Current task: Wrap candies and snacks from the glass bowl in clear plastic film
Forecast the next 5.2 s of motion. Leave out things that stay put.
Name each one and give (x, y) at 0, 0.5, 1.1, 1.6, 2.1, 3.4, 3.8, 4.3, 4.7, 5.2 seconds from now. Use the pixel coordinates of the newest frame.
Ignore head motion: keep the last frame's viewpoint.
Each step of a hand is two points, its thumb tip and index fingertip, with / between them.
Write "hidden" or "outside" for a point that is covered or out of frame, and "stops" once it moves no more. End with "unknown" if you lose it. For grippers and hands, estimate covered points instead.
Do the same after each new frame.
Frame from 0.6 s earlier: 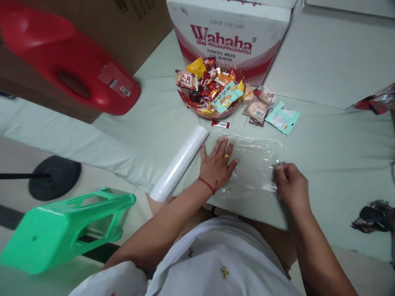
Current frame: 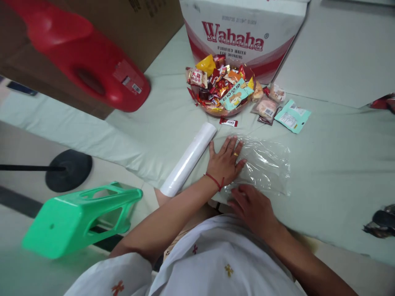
clear plastic film sheet: (260, 167) (258, 170) (256, 173) (255, 174) (256, 174) stops
left hand: (244, 160)/(243, 143) (244, 151)/(242, 142) (251, 160)/(242, 141) (249, 161)/(242, 141) (251, 163)/(242, 141) (244, 155)/(239, 139) (247, 151)/(238, 138) (250, 152)/(239, 136) stops
right hand: (234, 201)/(233, 197) (228, 201)/(224, 201) (289, 203)/(286, 204) (273, 206)/(275, 218) (283, 152)/(287, 155) (222, 213)/(215, 198) (212, 221)/(208, 202) (279, 196)/(279, 201) (269, 194)/(271, 200) (279, 200)/(285, 205)

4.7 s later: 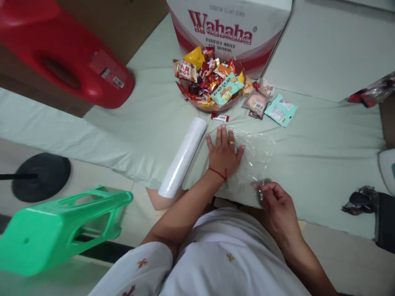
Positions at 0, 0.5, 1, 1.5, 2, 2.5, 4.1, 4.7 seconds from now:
clear plastic film sheet: (248, 164) (249, 164) (249, 164) (251, 159) (251, 159) (249, 161) (251, 155) (251, 150)
mint green snack packet: (226, 89) (226, 89) (226, 89) (226, 89) (226, 89) (226, 89) (228, 83) (167, 121)
right hand: (262, 184)/(263, 190) (271, 190)/(276, 194) (261, 133)/(262, 134) (273, 131)/(279, 133) (264, 173)/(268, 178) (266, 182)/(268, 185) (223, 55)/(231, 59) (208, 68)/(210, 66)

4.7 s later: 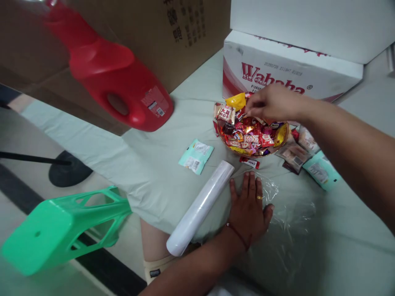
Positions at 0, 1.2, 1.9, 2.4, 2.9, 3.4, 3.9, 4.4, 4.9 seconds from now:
clear plastic film sheet: (285, 218) (287, 223) (285, 226) (277, 234) (275, 239) (277, 234) (273, 229) (272, 229) (273, 221)
dark brown wrapped candy: hidden hidden (256, 128) (288, 216) (272, 219) stops
red and orange wrapped candy: hidden hidden hidden hidden hidden (290, 205) (282, 207) (274, 209) (274, 209)
left hand: (274, 207)/(260, 180) (274, 207)/(260, 180) (274, 207)/(261, 181) (266, 201)/(261, 179) (265, 197)/(261, 179) (260, 200)/(260, 179) (257, 199)/(260, 179) (262, 199)/(262, 179) (263, 197)/(261, 177)

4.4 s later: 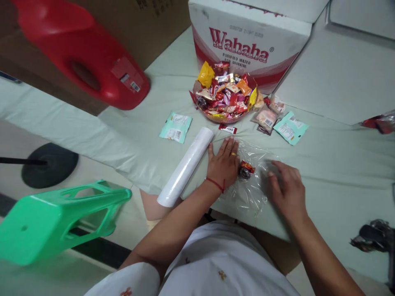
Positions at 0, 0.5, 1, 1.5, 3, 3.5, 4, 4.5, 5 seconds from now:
clear plastic film sheet: (247, 178) (249, 174) (252, 172) (250, 177) (253, 174) (251, 174) (249, 174) (249, 174) (253, 169)
pink wrapped candy: hidden hidden hidden hidden hidden hidden hidden (265, 174) (242, 176)
red snack packet: hidden hidden hidden hidden (233, 78) (244, 79) hidden hidden hidden
right hand: (268, 171)/(270, 156) (273, 146)/(274, 150) (250, 227)/(244, 207) (289, 135)/(283, 136) (229, 69)/(231, 68) (237, 68)/(241, 75) unknown

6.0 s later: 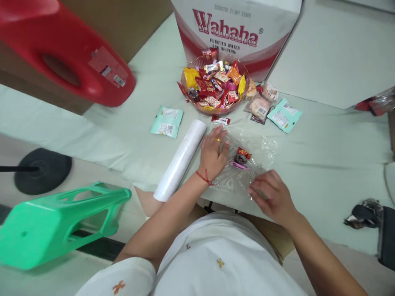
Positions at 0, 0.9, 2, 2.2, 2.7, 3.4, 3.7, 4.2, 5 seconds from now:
clear plastic film sheet: (244, 162) (243, 166) (244, 154) (246, 153) (245, 156) (243, 162) (244, 162) (246, 162) (255, 170)
red and orange wrapped candy: (244, 153) (244, 153) (244, 153) (244, 153) (244, 153) (244, 153) (244, 153) (247, 157) (260, 166)
pink wrapped candy: (239, 166) (239, 166) (239, 166) (239, 166) (239, 166) (239, 166) (239, 166) (245, 169) (250, 174)
left hand: (227, 142)/(229, 132) (210, 195)/(218, 197) (222, 151)/(220, 144) (217, 143)/(222, 138) (225, 139)/(226, 140) (215, 165)/(222, 168) (209, 171)/(220, 169) (224, 184)/(240, 175) (250, 189)/(264, 184)
right hand: (250, 189)/(247, 183) (265, 202)/(258, 198) (271, 153)/(269, 152) (273, 139)/(270, 137) (258, 140)/(259, 139) (268, 169)/(261, 167) (271, 181)/(259, 175) (271, 166)/(273, 164) (283, 193)/(272, 183)

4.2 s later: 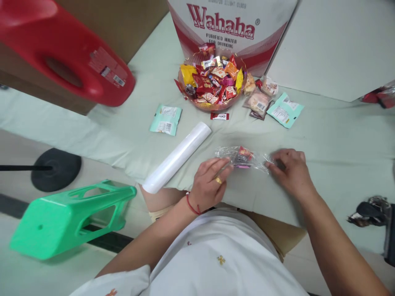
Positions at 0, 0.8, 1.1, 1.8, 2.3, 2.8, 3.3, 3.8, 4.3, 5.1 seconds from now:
clear plastic film sheet: (244, 158) (253, 166) (257, 173) (259, 178) (256, 181) (258, 186) (261, 175) (256, 171) (256, 173) (252, 184)
red and orange wrapped candy: (246, 153) (258, 163) (263, 171) (263, 170) hidden hidden hidden hidden hidden hidden
pink wrapped candy: (243, 165) (247, 169) (249, 171) hidden hidden hidden hidden (249, 169) (248, 173) (247, 180)
left hand: (221, 180)/(236, 171) (248, 185)/(263, 181) (240, 183)/(249, 183) (251, 162)/(243, 145) (248, 167)/(249, 167) (252, 175)/(259, 181) (253, 170)/(264, 164) (258, 170)/(258, 163) (250, 166)/(257, 158) (259, 189)/(255, 179)
right hand: (270, 162)/(272, 161) (283, 189)/(271, 180) (280, 177)/(268, 171) (258, 156)/(256, 156) (265, 180)/(254, 177) (270, 202)/(261, 188) (266, 174)/(263, 173) (262, 164)/(262, 161) (256, 165)/(251, 161) (255, 176)/(249, 175)

